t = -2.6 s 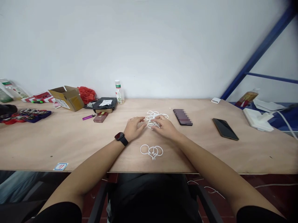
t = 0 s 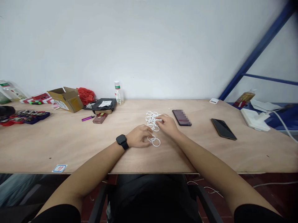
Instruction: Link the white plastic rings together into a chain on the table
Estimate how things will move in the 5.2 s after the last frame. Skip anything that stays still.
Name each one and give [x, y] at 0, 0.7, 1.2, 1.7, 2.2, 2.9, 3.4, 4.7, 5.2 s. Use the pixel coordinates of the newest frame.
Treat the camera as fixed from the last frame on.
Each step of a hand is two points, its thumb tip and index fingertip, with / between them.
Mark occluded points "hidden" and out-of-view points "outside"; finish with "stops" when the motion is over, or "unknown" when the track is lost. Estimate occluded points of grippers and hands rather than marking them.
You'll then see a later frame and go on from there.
white plastic ring: [151, 138] [150, 128] [149, 127] [149, 130] [148, 128] [153, 125] hidden hidden hidden
white plastic ring: [156, 142] [156, 142] [156, 142] [156, 142] [156, 142] [152, 130] [149, 126] [153, 127] hidden
left hand: [152, 143]/[154, 138] [149, 130]/[147, 131] [149, 128]/[148, 128] [148, 129]/[148, 129] [148, 128]/[148, 128] [150, 132]/[150, 132] [146, 127]/[147, 125] [147, 130]/[148, 125] [148, 133]/[144, 121]
right hand: [157, 121]/[155, 119] [151, 130]/[149, 129] [150, 128]/[148, 127] [150, 128]/[148, 127] [151, 127]/[149, 129] [154, 125]/[152, 124] [151, 130]/[150, 130] [156, 122]/[155, 115] [151, 113]/[152, 111]

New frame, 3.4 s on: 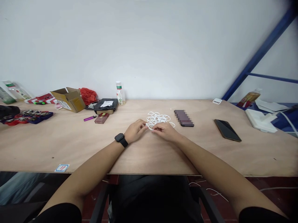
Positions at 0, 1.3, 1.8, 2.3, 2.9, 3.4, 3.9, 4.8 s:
white plastic ring: hidden hidden hidden [155, 127] [152, 129] [151, 128] [151, 132] [151, 133]
left hand: [148, 127]/[148, 125] [148, 131]/[149, 125] [149, 133]/[146, 121] [150, 135]/[149, 129] [150, 133]/[151, 127] [148, 128]/[149, 130] [148, 132]/[149, 133] [148, 135]/[149, 136]
right hand: [152, 131]/[152, 130] [157, 122]/[157, 115] [152, 114]/[153, 111] [156, 127]/[153, 126] [154, 129]/[153, 130] [154, 128]/[151, 127] [155, 131]/[152, 132] [155, 132]/[152, 135]

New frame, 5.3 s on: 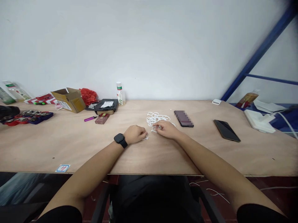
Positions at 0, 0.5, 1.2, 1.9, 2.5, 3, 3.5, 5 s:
white plastic ring: [147, 136] [145, 137] [150, 133] [151, 134] [146, 132] [135, 140] hidden [134, 140]
left hand: [147, 133]/[143, 136] [145, 134]/[148, 134] [150, 133]/[148, 134] [152, 136]/[150, 137] [150, 135]/[144, 135] [146, 133]/[136, 135] [149, 131]/[149, 124] [147, 133]/[141, 135]
right hand: [157, 129]/[152, 126] [154, 131]/[151, 131] [152, 133]/[150, 132] [155, 133]/[152, 135] [161, 126]/[153, 121] [161, 131]/[156, 131] [158, 125]/[156, 125] [161, 128]/[153, 125]

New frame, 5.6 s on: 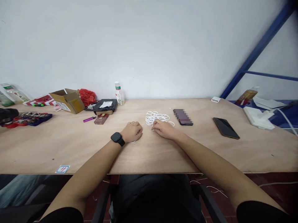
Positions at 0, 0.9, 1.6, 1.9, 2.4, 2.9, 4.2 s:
white plastic ring: [154, 128] [149, 134] [150, 130] [138, 127] hidden hidden hidden
white plastic ring: hidden hidden hidden [157, 127] [154, 127] [150, 129] [151, 131]
left hand: [142, 133]/[141, 133] [150, 132]/[145, 133] [151, 133]/[148, 134] [142, 128]/[136, 130] [137, 130]/[137, 128] [149, 132]/[150, 126] [150, 133]/[149, 134]
right hand: [154, 130]/[152, 130] [151, 131]/[150, 131] [155, 130]/[148, 128] [160, 125]/[153, 124] [156, 129]/[153, 129] [153, 131]/[151, 131] [155, 130]/[149, 130]

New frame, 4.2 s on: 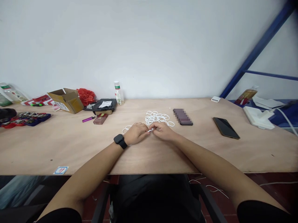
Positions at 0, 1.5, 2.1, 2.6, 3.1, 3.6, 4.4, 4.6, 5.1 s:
white plastic ring: hidden [151, 129] [150, 131] [150, 130] [146, 136] stops
white plastic ring: hidden hidden [170, 124] [170, 124] [166, 123] [163, 124] [148, 132] stops
left hand: [150, 133]/[148, 134] [150, 132]/[151, 124] [152, 134]/[149, 134] [151, 133]/[148, 135] [148, 133]/[143, 136] [148, 133]/[147, 132] stops
right hand: [155, 130]/[149, 130] [153, 129]/[152, 129] [154, 131]/[151, 132] [154, 130]/[148, 129] [168, 123]/[165, 122] [168, 126]/[165, 126] [149, 132]/[149, 133] [152, 131]/[150, 134] [154, 131]/[147, 131]

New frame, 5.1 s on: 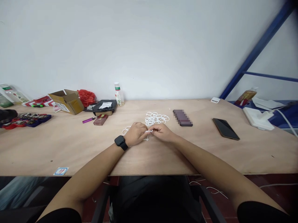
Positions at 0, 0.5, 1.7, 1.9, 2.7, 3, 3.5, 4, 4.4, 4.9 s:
white plastic ring: hidden [156, 131] [150, 132] [151, 132] [145, 133] [145, 133] hidden hidden hidden hidden
white plastic ring: hidden hidden hidden hidden [158, 123] [158, 122] [147, 127] [148, 131] [149, 132] [145, 132]
left hand: [150, 132]/[148, 134] [149, 134]/[144, 134] [151, 134]/[148, 136] [152, 135]/[149, 136] [150, 139]/[146, 134] [150, 137]/[146, 134] [147, 127]/[144, 133] [150, 132]/[146, 134] [151, 134]/[147, 137] [148, 133]/[146, 132]
right hand: [154, 132]/[147, 132] [160, 132]/[154, 130] [153, 133]/[150, 134] [154, 132]/[150, 134] [159, 125]/[155, 123] [158, 122]/[157, 122] [152, 131]/[146, 132] [150, 130]/[147, 129] [152, 133]/[150, 132] [162, 123]/[156, 120]

